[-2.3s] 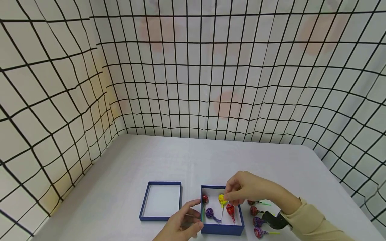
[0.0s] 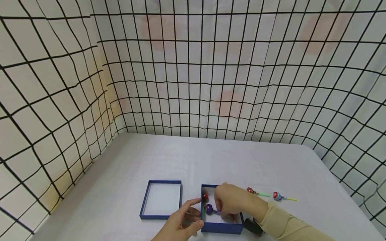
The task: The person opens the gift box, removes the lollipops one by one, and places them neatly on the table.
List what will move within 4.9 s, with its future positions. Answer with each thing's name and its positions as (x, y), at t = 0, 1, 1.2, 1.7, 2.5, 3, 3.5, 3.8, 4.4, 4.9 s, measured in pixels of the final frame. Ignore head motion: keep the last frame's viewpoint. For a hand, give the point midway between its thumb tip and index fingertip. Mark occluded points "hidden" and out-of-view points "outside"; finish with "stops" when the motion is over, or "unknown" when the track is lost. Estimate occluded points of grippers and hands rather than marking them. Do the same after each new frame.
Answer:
purple lollipop: (210, 210) (208, 207) (209, 204) (214, 198) (233, 190) (250, 190) (260, 189) (267, 191) (278, 198) (279, 204)
right hand: (224, 214) (223, 210) (224, 208) (229, 203) (246, 196) (263, 196) (273, 195) (279, 196) (290, 201) (293, 204)

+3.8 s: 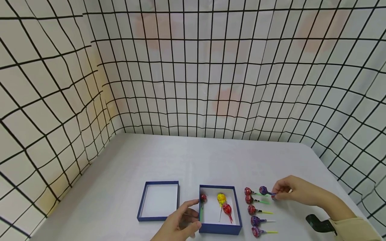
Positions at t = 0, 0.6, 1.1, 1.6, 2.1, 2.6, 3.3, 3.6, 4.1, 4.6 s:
purple lollipop: (264, 191) (275, 198) (277, 203) stops
right hand: (277, 196) (288, 201) (291, 204) (289, 203) (289, 201) (291, 201) (280, 192) (267, 189) (239, 193) (215, 206)

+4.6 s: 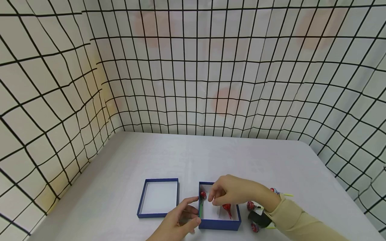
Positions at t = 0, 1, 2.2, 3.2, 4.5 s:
right hand: (214, 203) (206, 211) (206, 209) (215, 202) (215, 203)

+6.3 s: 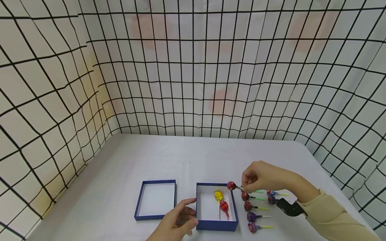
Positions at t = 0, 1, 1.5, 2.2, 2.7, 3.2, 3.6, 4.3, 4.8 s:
dark red lollipop with green stick: (232, 186) (266, 198) (276, 208) (279, 210) (276, 208) (283, 217) (281, 216) (276, 210) (276, 211)
right hand: (248, 190) (282, 200) (291, 208) (293, 211) (290, 207) (289, 204) (292, 209) (291, 209) (290, 206)

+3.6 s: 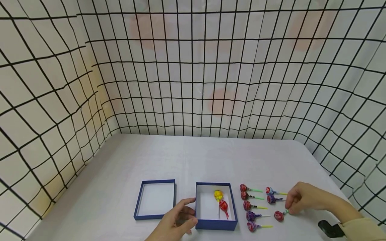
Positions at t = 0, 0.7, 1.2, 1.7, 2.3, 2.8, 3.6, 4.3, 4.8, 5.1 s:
dark red lollipop with green stick: (280, 216) (275, 209) stops
right hand: (291, 208) (290, 208) (290, 205) (271, 195) (248, 195) (233, 199) (222, 209) (220, 215) (221, 214) (222, 211)

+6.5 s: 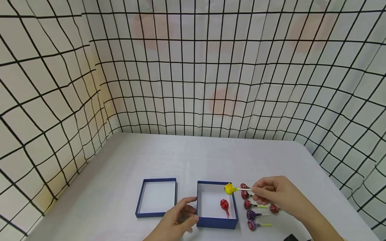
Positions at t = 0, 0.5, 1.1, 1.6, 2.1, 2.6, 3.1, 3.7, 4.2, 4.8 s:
yellow lollipop: (230, 189) (259, 193) (277, 209) (278, 216) stops
right hand: (254, 191) (283, 197) (301, 210) (300, 216) (297, 216) (297, 215) (298, 215) (299, 214) (299, 213) (294, 207)

